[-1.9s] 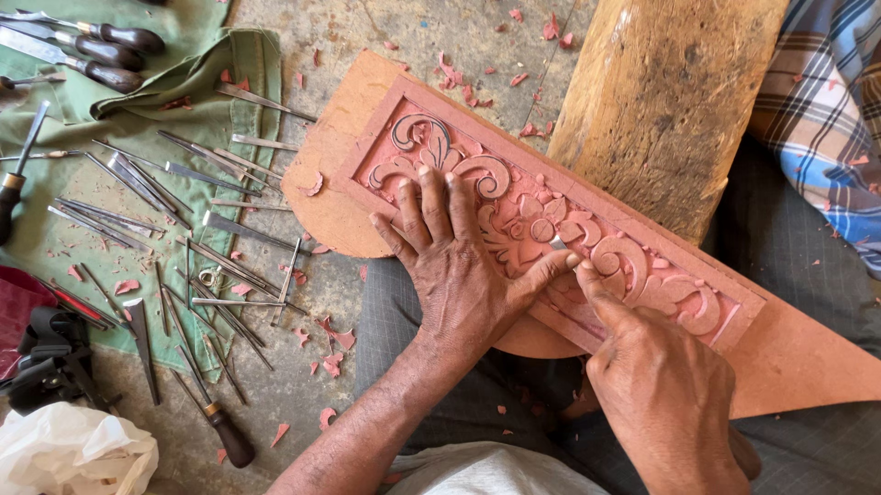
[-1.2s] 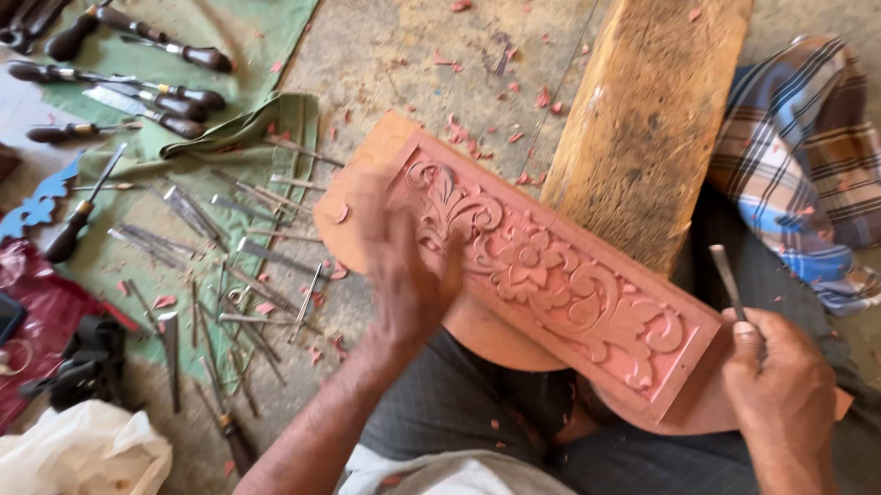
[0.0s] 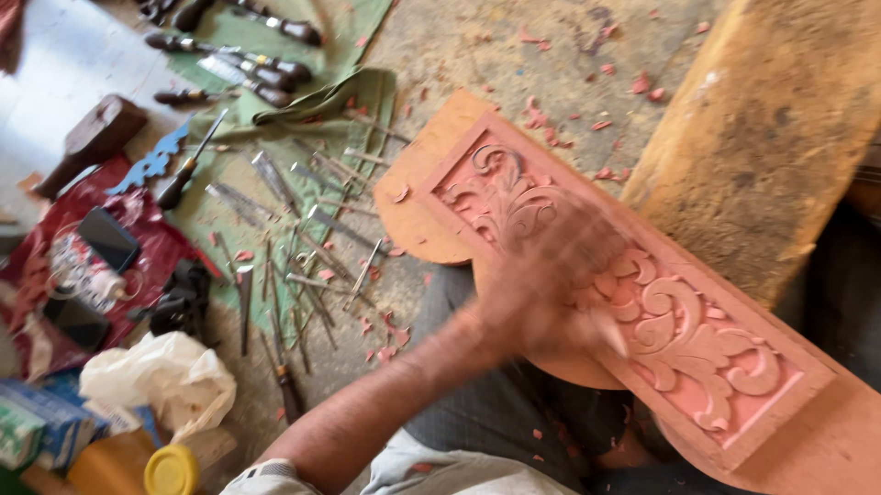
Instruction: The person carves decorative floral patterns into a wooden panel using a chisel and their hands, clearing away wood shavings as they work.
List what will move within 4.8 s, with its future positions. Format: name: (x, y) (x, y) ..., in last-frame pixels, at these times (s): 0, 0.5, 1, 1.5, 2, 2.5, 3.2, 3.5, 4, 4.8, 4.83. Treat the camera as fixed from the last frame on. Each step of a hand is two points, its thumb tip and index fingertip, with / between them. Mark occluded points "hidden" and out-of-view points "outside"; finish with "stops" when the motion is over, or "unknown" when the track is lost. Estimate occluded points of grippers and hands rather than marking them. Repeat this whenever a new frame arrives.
carved reddish wooden panel: (599, 296) (599, 296) (599, 296) (605, 243) (632, 249) (625, 249) (619, 242) (622, 242) (611, 244) stops
dark-handled steel chisel: hidden hidden hidden (789, 450) (749, 469) (730, 431) (698, 382) (684, 402) (681, 376) stops
left hand: (612, 328)/(599, 224) (579, 327)/(589, 233) (544, 373)/(514, 349) (589, 288)/(489, 227) (585, 266)/(504, 181) (607, 233)/(559, 115) (621, 298)/(566, 133) (589, 282)/(550, 140) (659, 303)/(563, 128) stops

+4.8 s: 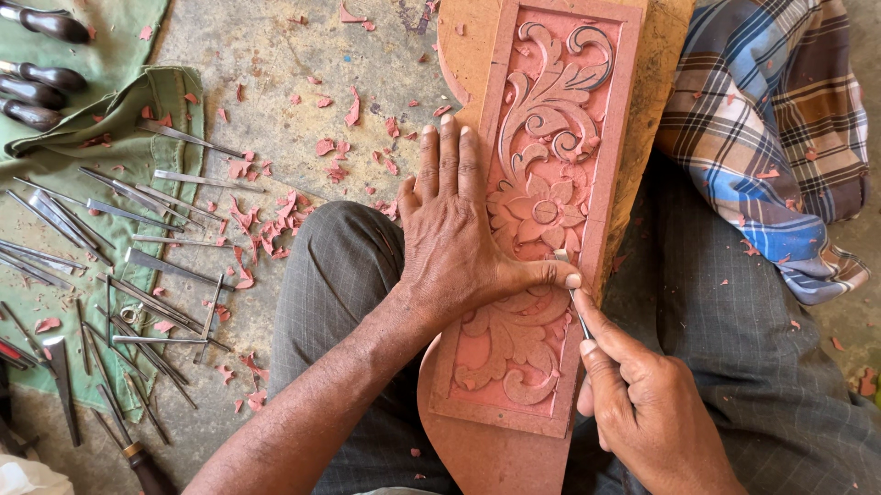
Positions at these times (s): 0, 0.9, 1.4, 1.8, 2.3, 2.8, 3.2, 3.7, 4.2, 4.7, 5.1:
dark-handled steel chisel: (602, 360) (606, 335) (638, 351) (616, 359) (624, 352) (597, 351) (658, 313) (624, 351) (630, 347) (593, 350) (579, 351)
left hand: (573, 289)/(461, 130) (570, 279)/(464, 131) (565, 247)/(461, 133) (572, 293)/(460, 135) (574, 285)/(461, 135) (566, 269)/(465, 138) (572, 289)/(465, 143) (576, 292)/(465, 138) (578, 290)/(468, 141) (569, 274)/(471, 143) (573, 266)/(469, 141)
right hand: (582, 351)/(573, 289) (594, 319)/(587, 257) (622, 341)/(629, 265) (595, 346)/(583, 277) (607, 349)/(591, 293) (579, 334)/(573, 277) (639, 307)/(645, 239) (612, 350)/(593, 296) (610, 349)/(588, 294) (575, 346)/(565, 283) (569, 328)/(570, 270)

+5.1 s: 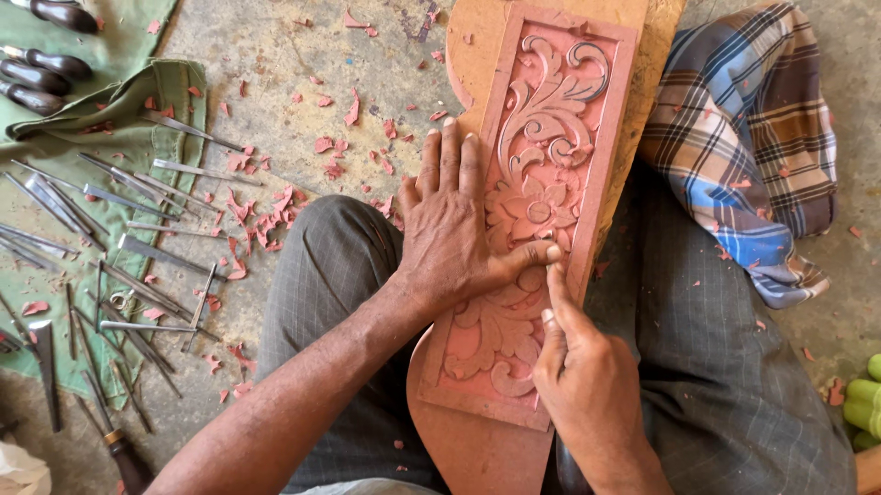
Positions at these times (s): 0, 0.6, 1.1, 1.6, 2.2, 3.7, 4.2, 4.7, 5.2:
dark-handled steel chisel: (562, 337) (601, 347) (623, 339) (596, 345) (546, 350) (561, 351) (552, 343) (576, 361) (573, 357)
left hand: (559, 257)/(467, 135) (560, 289)/(466, 139) (562, 284)/(469, 136) (558, 275)/(469, 137) (553, 260)/(470, 138) (554, 257)/(473, 137) (554, 246)/(474, 138) (557, 226)/(471, 133) (562, 280)/(465, 134)
right hand: (553, 316)/(557, 261) (583, 335)/(576, 279) (605, 334)/(580, 286) (568, 329)/(556, 275) (534, 316)/(543, 267) (543, 322)/(543, 268) (532, 301)/(546, 251) (564, 335)/(573, 274) (557, 332)/(561, 275)

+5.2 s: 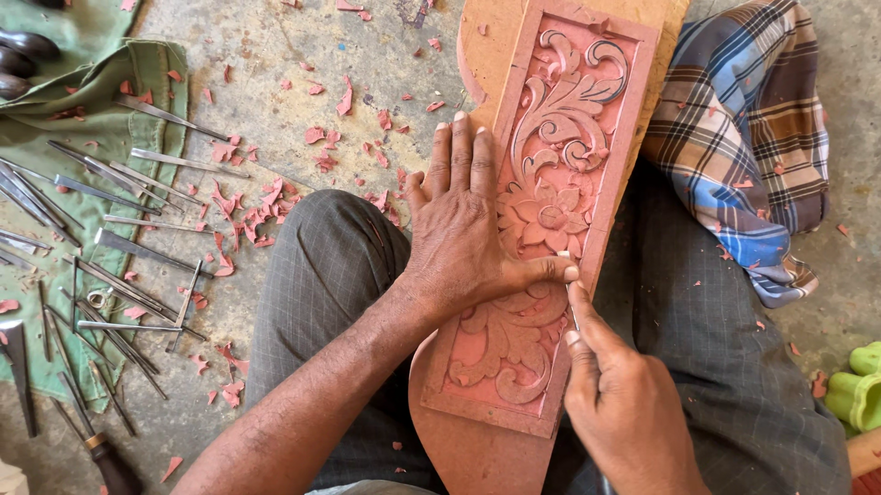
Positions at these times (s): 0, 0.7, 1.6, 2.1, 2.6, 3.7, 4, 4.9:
dark-handled steel chisel: (585, 360) (596, 349) (600, 347) (577, 356) (603, 336) (603, 340) (600, 334) (626, 333)
left hand: (572, 282)/(475, 130) (575, 265)/(475, 134) (577, 286)/(471, 133) (570, 276)/(471, 133) (576, 255)/(472, 136) (564, 248)/(473, 136) (571, 262)/(475, 136) (548, 205)/(477, 125)
right hand: (569, 334)/(572, 277) (579, 330)/(577, 275) (587, 334)/(593, 274) (563, 341)/(574, 276) (587, 321)/(578, 263) (582, 323)/(583, 257) (581, 317)/(579, 261) (604, 320)/(613, 251)

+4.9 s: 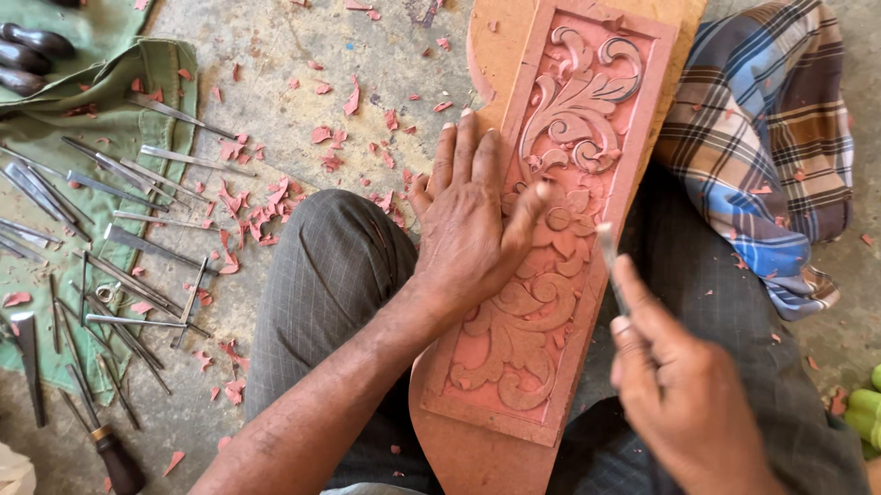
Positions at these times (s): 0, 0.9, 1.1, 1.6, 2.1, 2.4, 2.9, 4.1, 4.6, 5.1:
dark-handled steel chisel: (639, 341) (597, 351) (596, 341) (601, 355) (597, 347) (604, 355) (586, 349) (615, 354) (592, 354) (616, 340)
left hand: (559, 206)/(488, 123) (578, 269)/(487, 133) (575, 254)/(485, 134) (575, 274)/(486, 133) (574, 258)/(485, 129) (572, 270)/(487, 129) (572, 250)/(486, 127) (570, 288)/(489, 131) (579, 269)/(489, 129) (579, 249)/(488, 132)
right hand: (616, 327)/(627, 256) (577, 333)/(573, 275) (573, 309)/(574, 254) (580, 339)/(573, 282) (575, 315)/(574, 262) (583, 332)/(570, 275) (570, 297)/(575, 244) (595, 326)/(602, 260) (577, 325)/(582, 270) (588, 296)/(578, 243)

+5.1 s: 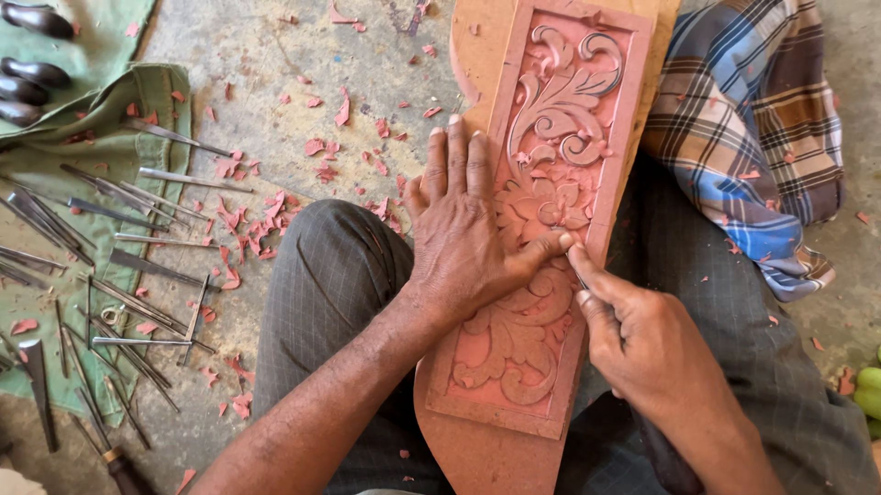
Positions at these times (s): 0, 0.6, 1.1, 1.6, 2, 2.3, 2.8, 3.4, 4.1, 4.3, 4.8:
dark-handled steel chisel: (613, 333) (600, 348) (631, 318) (676, 310) (609, 356) (601, 354) (599, 336) (601, 344) (602, 350) (593, 333) (602, 350)
left hand: (571, 244)/(474, 135) (576, 257)/(474, 137) (569, 238)/(475, 136) (538, 190)/(475, 128) (580, 286)/(466, 151) (578, 273)/(467, 149) (571, 247)/(467, 145) (576, 261)/(467, 147) (575, 267)/(467, 147) (572, 248)/(467, 142) (571, 262)/(469, 146)
right hand: (583, 291)/(570, 238) (583, 322)/(579, 261) (593, 284)/(576, 235) (649, 303)/(661, 227) (592, 344)/(591, 279) (583, 342)/(575, 286) (571, 309)/(567, 255) (576, 318)/(570, 265) (584, 331)/(571, 276) (570, 309)/(566, 256) (573, 317)/(565, 263)

